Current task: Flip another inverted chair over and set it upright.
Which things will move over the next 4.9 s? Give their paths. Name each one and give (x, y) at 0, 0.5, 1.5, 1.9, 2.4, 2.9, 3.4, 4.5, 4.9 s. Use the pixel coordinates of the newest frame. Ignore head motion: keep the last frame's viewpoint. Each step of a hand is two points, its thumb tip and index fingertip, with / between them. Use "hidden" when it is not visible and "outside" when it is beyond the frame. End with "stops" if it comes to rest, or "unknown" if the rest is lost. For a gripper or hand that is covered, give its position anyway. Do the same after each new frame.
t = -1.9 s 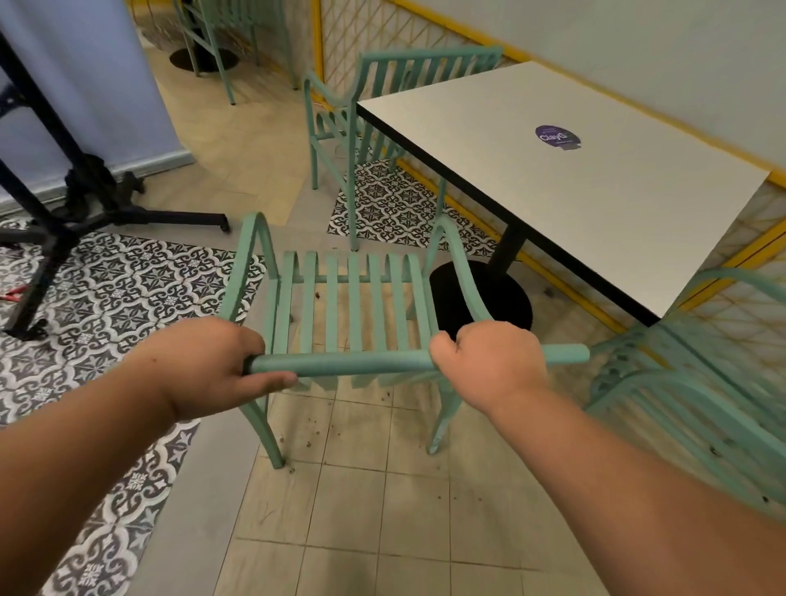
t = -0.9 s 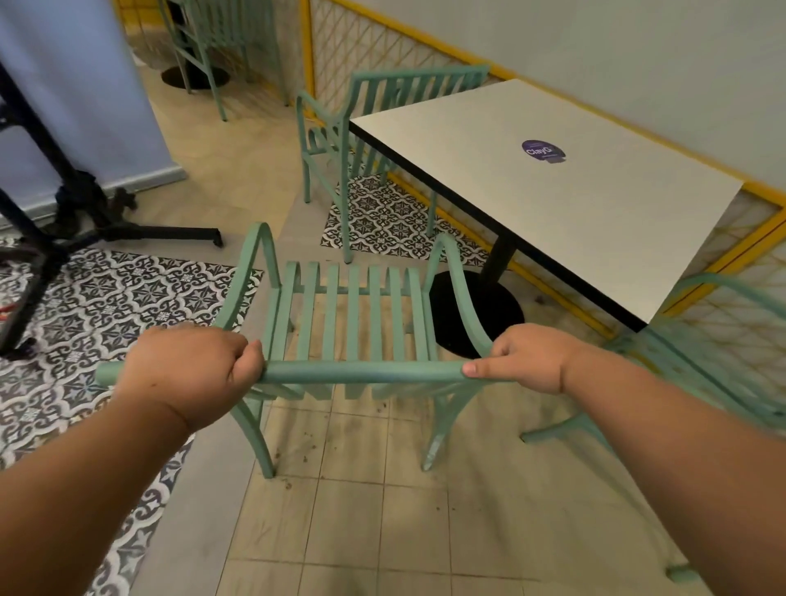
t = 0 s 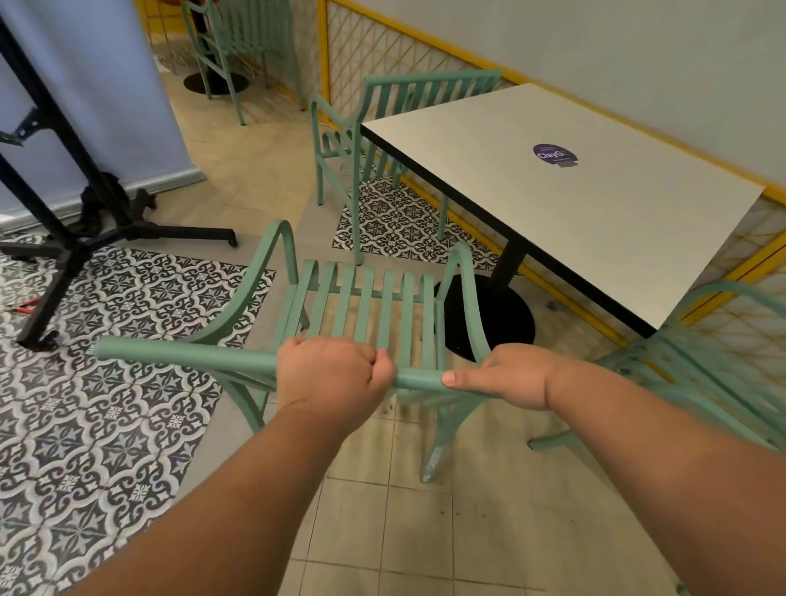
green slatted armchair: (359, 324) (361, 338) (354, 354) (354, 356) (347, 354) (337, 358) (356, 355) (338, 366) (336, 367)
left hand: (380, 346)/(354, 385) (348, 352)/(319, 384) (260, 318)/(171, 320) (240, 335)/(158, 324) (205, 306)/(129, 288) (194, 289)/(125, 269) (330, 354)/(325, 361) (298, 408)/(271, 410) (280, 397)/(252, 397)
right hand: (440, 374)/(472, 398) (401, 397)/(446, 434) (410, 377)/(395, 376) (381, 406)/(371, 419) (320, 405)/(333, 429) (388, 370)/(381, 379) (420, 366)/(424, 365) (426, 383)/(432, 380) (427, 394)/(428, 388)

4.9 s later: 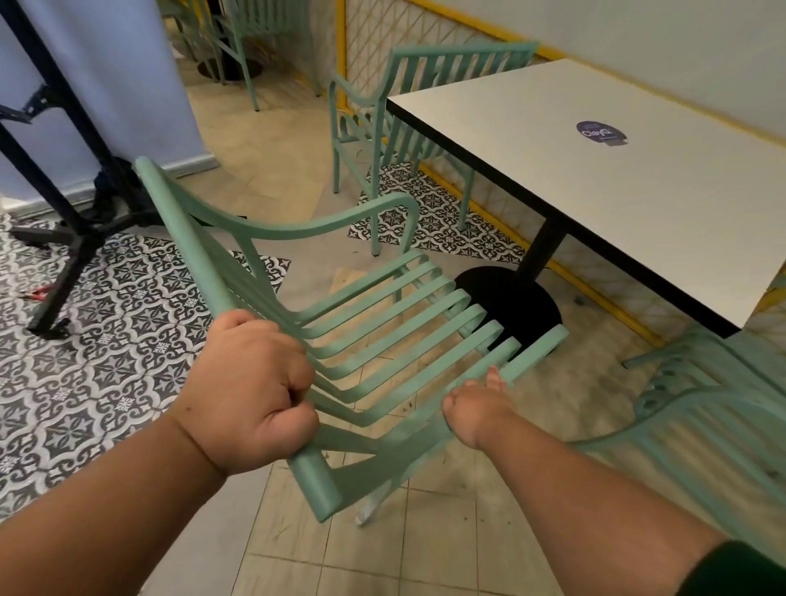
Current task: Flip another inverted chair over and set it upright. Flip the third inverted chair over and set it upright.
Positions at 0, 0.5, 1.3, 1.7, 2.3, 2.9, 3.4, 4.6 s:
left hand: (307, 404)/(274, 403) (307, 392)/(317, 344) (105, 289)/(136, 190) outside outside/(30, 0) outside outside outside
right hand: (463, 397)/(462, 389) (425, 421)/(425, 419) (523, 312)/(523, 256) (253, 238)/(336, 230) (225, 113)/(291, 147) (221, 44)/(266, 75) (268, 28)/(311, 55) (377, 15)/(400, 33)

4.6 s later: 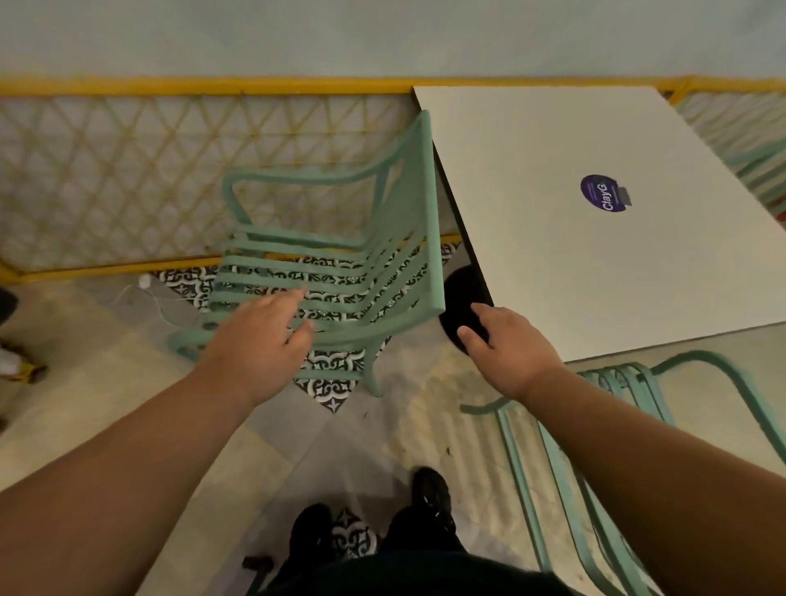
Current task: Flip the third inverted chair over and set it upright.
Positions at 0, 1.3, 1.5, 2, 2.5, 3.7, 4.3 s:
green slatted armchair: (344, 276) (349, 279) (351, 278) (335, 300) (322, 304) (326, 287) (317, 297)
left hand: (309, 319)/(299, 285) (430, 317)/(423, 324) (426, 320)/(423, 326) (391, 361)/(393, 364) (356, 379)/(355, 382) (389, 323)/(384, 301) (356, 343)/(356, 322)
right hand: (461, 325)/(475, 302) (418, 243)/(429, 258) (418, 245)/(429, 261) (397, 274)/(411, 294) (363, 292)/(377, 312) (397, 227)/(423, 229) (387, 245)/(415, 253)

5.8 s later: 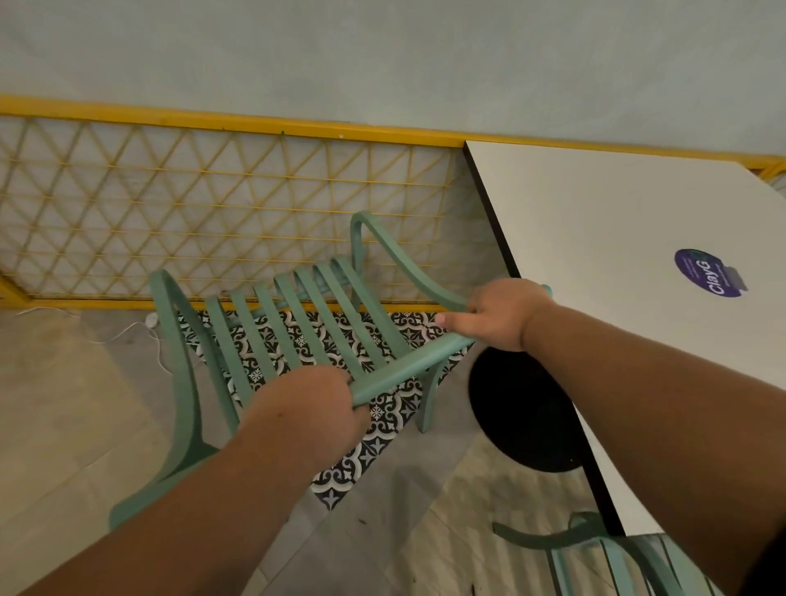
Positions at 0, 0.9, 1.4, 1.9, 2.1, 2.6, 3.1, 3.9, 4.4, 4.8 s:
green slatted armchair: (322, 350) (318, 349) (309, 367) (307, 370) (311, 369) (324, 364) (324, 369) (288, 397) (291, 403) (295, 406)
left hand: (365, 397)/(342, 405) (312, 408)/(293, 413) (264, 418)/(237, 421) (231, 421)/(221, 408) (257, 425)/(219, 420) (420, 437)/(328, 434) (367, 399)/(297, 431) (230, 414)/(184, 421) (215, 374)/(145, 343) (164, 364)/(101, 362)
right hand: (435, 321)/(490, 332) (416, 339)/(475, 362) (400, 376)/(421, 383) (377, 387)/(375, 379) (360, 393)/(425, 421) (409, 388)/(436, 398) (421, 409)/(435, 436) (320, 465)/(320, 478) (340, 456)/(351, 462) (363, 426)/(381, 432)

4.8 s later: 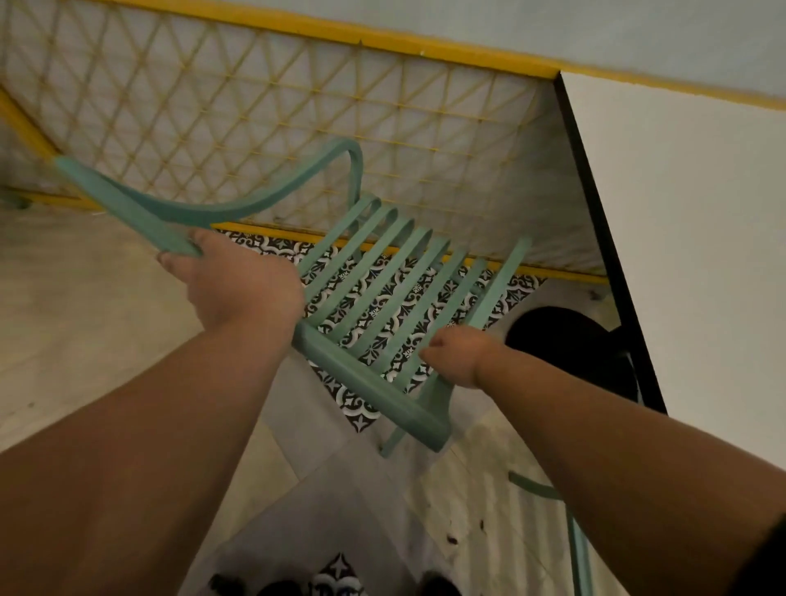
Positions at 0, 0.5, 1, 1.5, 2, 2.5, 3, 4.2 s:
green slatted armchair: (362, 313) (362, 313) (366, 312) (351, 315) (350, 304) (349, 294) (348, 288) (355, 292)
left hand: (253, 247)/(196, 237) (248, 262)/(192, 231) (249, 255)/(227, 247) (219, 243)/(204, 222) (208, 206)/(193, 178) (207, 178)/(201, 153) (209, 168)/(202, 145) (212, 245)/(193, 202)
right hand: (420, 347)/(435, 357) (438, 318)/(460, 332) (463, 349)/(457, 346) (442, 378)/(437, 372) (410, 387)/(409, 380) (392, 383)/(391, 378) (386, 373)/(390, 371) (380, 352)/(419, 357)

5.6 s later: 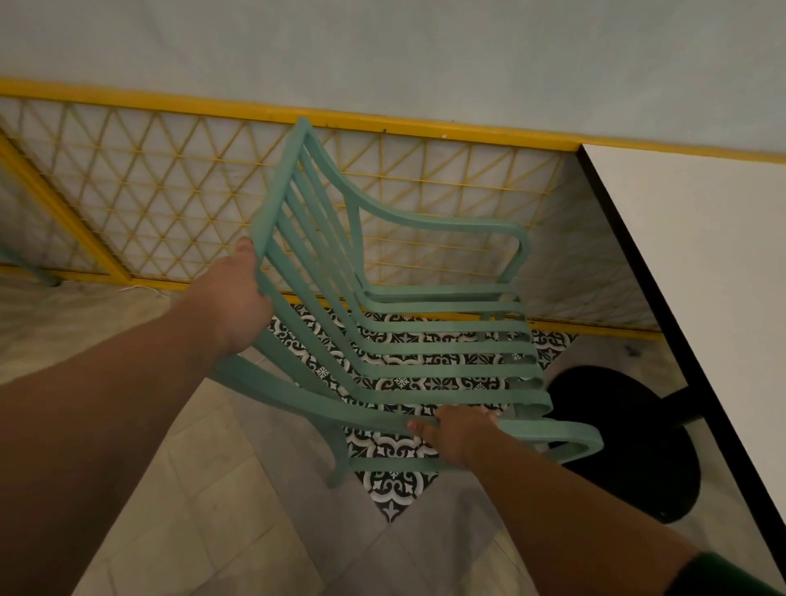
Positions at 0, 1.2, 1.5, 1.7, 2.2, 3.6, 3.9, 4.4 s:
left hand: (257, 292)/(247, 240) (199, 269)/(220, 227) (205, 214)/(236, 167) (198, 179)/(228, 141) (230, 126)/(265, 113) (319, 162)/(303, 160) (297, 164)/(305, 175) (271, 159)/(296, 165)
right hand: (407, 418)/(443, 426) (491, 361)/(514, 348) (469, 317)/(494, 316) (441, 295)/(461, 304) (374, 229)/(401, 265) (257, 224)/(236, 274) (259, 225)/(240, 281) (251, 211)/(232, 283)

